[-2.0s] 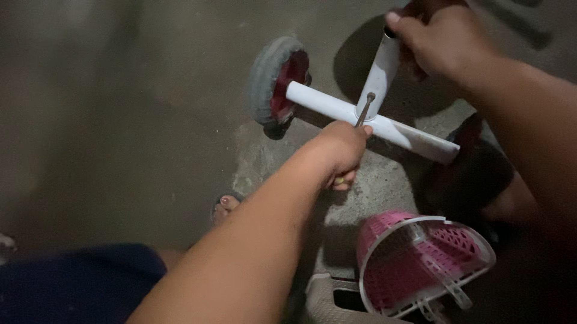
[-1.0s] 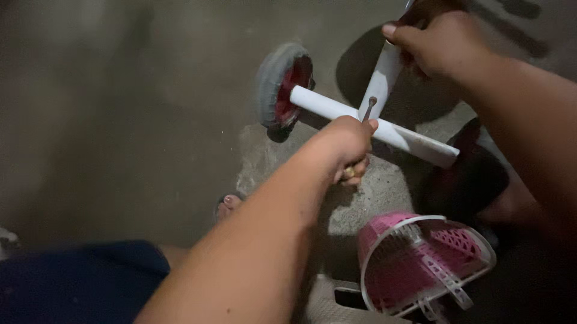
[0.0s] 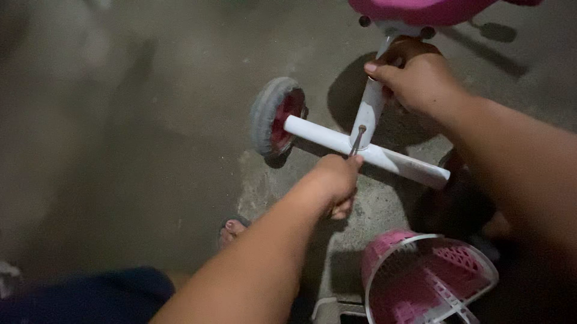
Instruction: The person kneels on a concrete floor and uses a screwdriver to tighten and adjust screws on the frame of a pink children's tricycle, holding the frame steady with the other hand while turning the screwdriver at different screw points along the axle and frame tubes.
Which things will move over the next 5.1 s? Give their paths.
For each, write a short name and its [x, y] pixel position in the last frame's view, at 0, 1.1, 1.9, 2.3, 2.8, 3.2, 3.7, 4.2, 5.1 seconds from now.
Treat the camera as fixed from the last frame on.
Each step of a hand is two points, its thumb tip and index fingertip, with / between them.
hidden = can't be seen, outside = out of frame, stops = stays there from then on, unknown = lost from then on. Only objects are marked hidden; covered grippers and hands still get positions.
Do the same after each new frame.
yellow-handled screwdriver: [352, 157] [352, 158] [331, 167] [354, 165] [348, 167] [349, 168] [349, 163] [380, 179] [340, 159]
left hand: [360, 161]/[354, 184] [352, 165]/[337, 168] [334, 158]/[339, 161] [357, 172]/[352, 176] [352, 170]/[345, 172] [355, 172]/[345, 174] [352, 165]/[344, 163] [388, 190]/[376, 183] [334, 176]/[333, 168]
right hand: [369, 71]/[385, 77] [374, 71]/[387, 75] [371, 78]/[391, 77] [383, 71]/[395, 69] [379, 71]/[398, 99] [378, 75]/[396, 70] [377, 73]/[389, 74] [375, 79]/[389, 78] [369, 70]/[385, 65]

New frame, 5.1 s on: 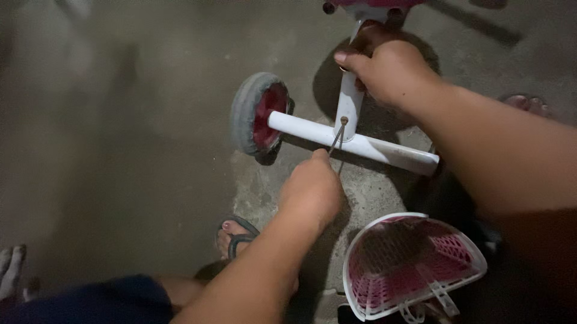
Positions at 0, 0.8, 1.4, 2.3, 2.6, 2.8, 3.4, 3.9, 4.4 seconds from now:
yellow-handled screwdriver: [328, 156] [333, 163] [333, 162] [338, 155] [342, 155] [343, 155] [355, 153] [347, 153] [348, 151]
left hand: [324, 174]/[323, 165] [334, 174]/[327, 170] [332, 175]/[327, 169] [333, 177]/[331, 158] [331, 172]/[335, 158] [334, 173]/[336, 164] [360, 173]/[352, 161] [347, 173]/[342, 155] [341, 173]/[340, 159]
right hand: [339, 59]/[355, 50] [338, 71]/[352, 68] [341, 67]/[355, 63] [353, 64]/[370, 53] [363, 56]/[377, 51] [363, 61]/[383, 78] [366, 58]/[376, 57] [365, 62]/[374, 58] [367, 55]/[378, 53]

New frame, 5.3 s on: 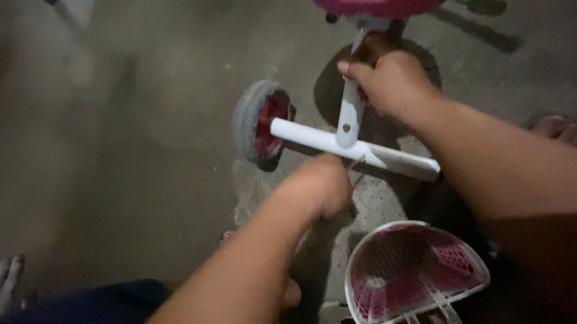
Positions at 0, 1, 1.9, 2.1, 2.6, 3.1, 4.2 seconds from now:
yellow-handled screwdriver: [343, 173] [331, 145] [338, 140] [336, 137] [335, 137] [337, 137] [341, 126]
left hand: [341, 186]/[336, 178] [333, 153]/[330, 148] [337, 146]/[336, 149] [334, 145]/[336, 146] [335, 143]/[333, 147] [335, 144]/[334, 146] [350, 129]/[346, 136]
right hand: [347, 69]/[366, 82] [342, 91]/[358, 66] [349, 56]/[356, 41] [349, 52]/[353, 38] [348, 60]/[354, 43] [347, 57]/[353, 40] [349, 49]/[357, 35]

